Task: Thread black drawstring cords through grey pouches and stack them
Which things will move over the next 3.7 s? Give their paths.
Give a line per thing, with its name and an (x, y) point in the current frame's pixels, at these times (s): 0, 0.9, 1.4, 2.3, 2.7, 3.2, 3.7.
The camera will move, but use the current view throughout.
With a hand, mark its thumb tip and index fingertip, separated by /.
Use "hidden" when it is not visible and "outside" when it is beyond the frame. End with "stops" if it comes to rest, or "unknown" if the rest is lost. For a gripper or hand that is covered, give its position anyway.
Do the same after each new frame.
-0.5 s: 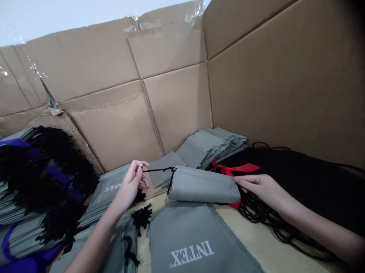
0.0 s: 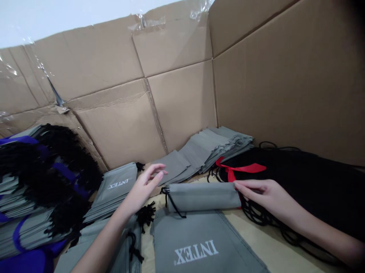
grey fabric pouch: (202, 196) (196, 197) (196, 198) (181, 189) (193, 202) (186, 200) (185, 199)
black drawstring cord: (172, 201) hidden hidden (214, 188) (221, 186) (219, 192) (223, 190)
thin metal threading needle: hidden (242, 176) (255, 176) (249, 165) (257, 170) stops
left hand: (162, 172)/(166, 168) (177, 190)/(164, 200) (180, 197)/(166, 202) (160, 183)/(150, 192) (173, 192)/(162, 201) (167, 192)/(156, 200) (166, 190)/(156, 199)
right hand: (234, 185)/(226, 186) (266, 170)/(263, 176) (293, 162)/(286, 166) (282, 160)/(277, 158) (224, 196)/(229, 201) (234, 188)/(226, 181) (233, 189)/(229, 199)

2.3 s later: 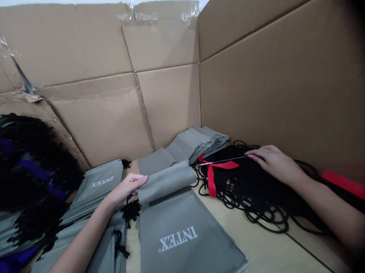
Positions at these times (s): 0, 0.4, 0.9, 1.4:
grey fabric pouch: (168, 182) (178, 193) (171, 192) (171, 191)
black drawstring cord: (196, 180) (202, 178) (200, 184) (204, 181)
left hand: (148, 178)/(138, 187) (160, 186)/(149, 195) (154, 186)/(143, 195) (154, 184)/(143, 194)
right hand: (250, 155)/(246, 154) (204, 186)/(208, 191) (213, 179)/(206, 174) (212, 180)/(209, 189)

